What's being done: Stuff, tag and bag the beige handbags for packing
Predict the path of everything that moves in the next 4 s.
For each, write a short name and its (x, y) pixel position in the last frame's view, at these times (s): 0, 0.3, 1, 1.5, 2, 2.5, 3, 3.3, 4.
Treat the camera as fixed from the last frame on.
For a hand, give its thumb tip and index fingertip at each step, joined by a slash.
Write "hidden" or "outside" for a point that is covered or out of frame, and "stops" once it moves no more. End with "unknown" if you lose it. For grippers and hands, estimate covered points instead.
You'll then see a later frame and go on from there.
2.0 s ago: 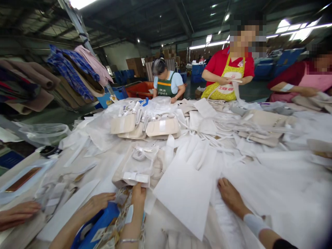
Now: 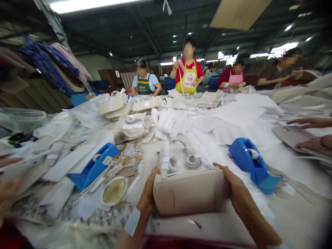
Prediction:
beige handbag with wrapped straps: (189, 188) (193, 212) (194, 212) (198, 209) (182, 214) (184, 215) (182, 220) stops
right hand: (226, 168)/(215, 165) (238, 190)/(221, 181) (229, 181)/(217, 181) (229, 177)/(220, 176) (192, 189)/(188, 188) (178, 191)/(168, 196) (175, 189)/(173, 198) (176, 192)/(168, 197) (168, 191)/(175, 198)

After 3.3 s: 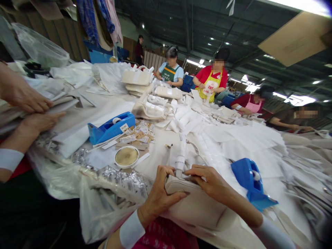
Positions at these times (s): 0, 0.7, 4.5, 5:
beige handbag with wrapped straps: (197, 201) (195, 200) (194, 182) (199, 182)
right hand: (193, 176)/(184, 178) (184, 173)/(191, 181) (222, 184)/(219, 171) (220, 183)/(219, 173)

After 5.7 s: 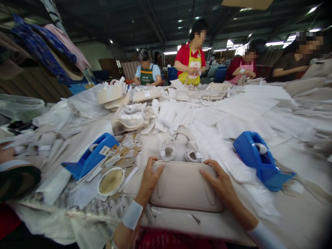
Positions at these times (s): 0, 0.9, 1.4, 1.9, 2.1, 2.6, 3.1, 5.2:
beige handbag with wrapped straps: (186, 183) (185, 184) (183, 176) (177, 163) (185, 170) (181, 183) (189, 183) hidden
left hand: (162, 165)/(158, 162) (167, 159)/(171, 153) (179, 131)/(180, 130) (176, 134)/(180, 133) (176, 134)/(180, 133) (171, 134)/(173, 135) (185, 137)/(185, 137) unknown
right hand: (203, 171)/(204, 164) (180, 168)/(175, 170) (181, 168)/(175, 171) (184, 143)/(177, 143) (187, 132)/(183, 132) (183, 152)/(177, 153) (182, 172)/(175, 171) (122, 158)/(120, 159)

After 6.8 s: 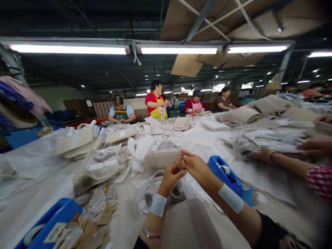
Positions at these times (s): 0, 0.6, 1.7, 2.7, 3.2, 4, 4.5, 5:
beige handbag with wrapped straps: (187, 223) (190, 227) (188, 228) (187, 230) (185, 230) (183, 229) (181, 225) (181, 223)
brown hang tag with string: (182, 166) (180, 171) (196, 168) (192, 181) (178, 169) (171, 171) (170, 170) (165, 166)
left hand: (184, 171)/(183, 172) (171, 163)/(171, 166) (170, 161)/(169, 165) (172, 162)/(171, 165) (161, 160)/(160, 165) (165, 177)/(161, 172) (164, 173)/(159, 170) (155, 170)/(151, 169)
right hand: (182, 156)/(182, 151) (184, 173)/(180, 161) (196, 167)/(194, 160) (186, 176)/(180, 170) (173, 165)/(173, 168) (162, 168)/(162, 169) (166, 162)/(167, 167) (168, 165)/(169, 167)

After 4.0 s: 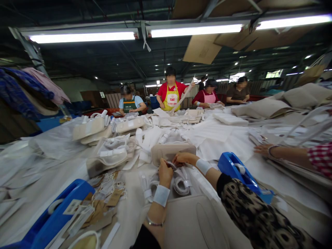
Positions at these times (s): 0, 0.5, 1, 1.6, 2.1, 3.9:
beige handbag with wrapped straps: (187, 221) (185, 217) (186, 215) (186, 222) (186, 224) (187, 200)
brown hang tag with string: (177, 163) (177, 162) (172, 158) (175, 162) (184, 151) hidden
left hand: (171, 169)/(167, 164) (170, 165)/(165, 162) (162, 161)/(157, 160) (171, 161)/(170, 163) (173, 169)/(179, 167) (166, 168)/(172, 166)
right hand: (169, 160)/(168, 161) (173, 155)/(174, 159) (175, 157)/(176, 160) (172, 165)/(172, 162) (183, 156)/(181, 158) unknown

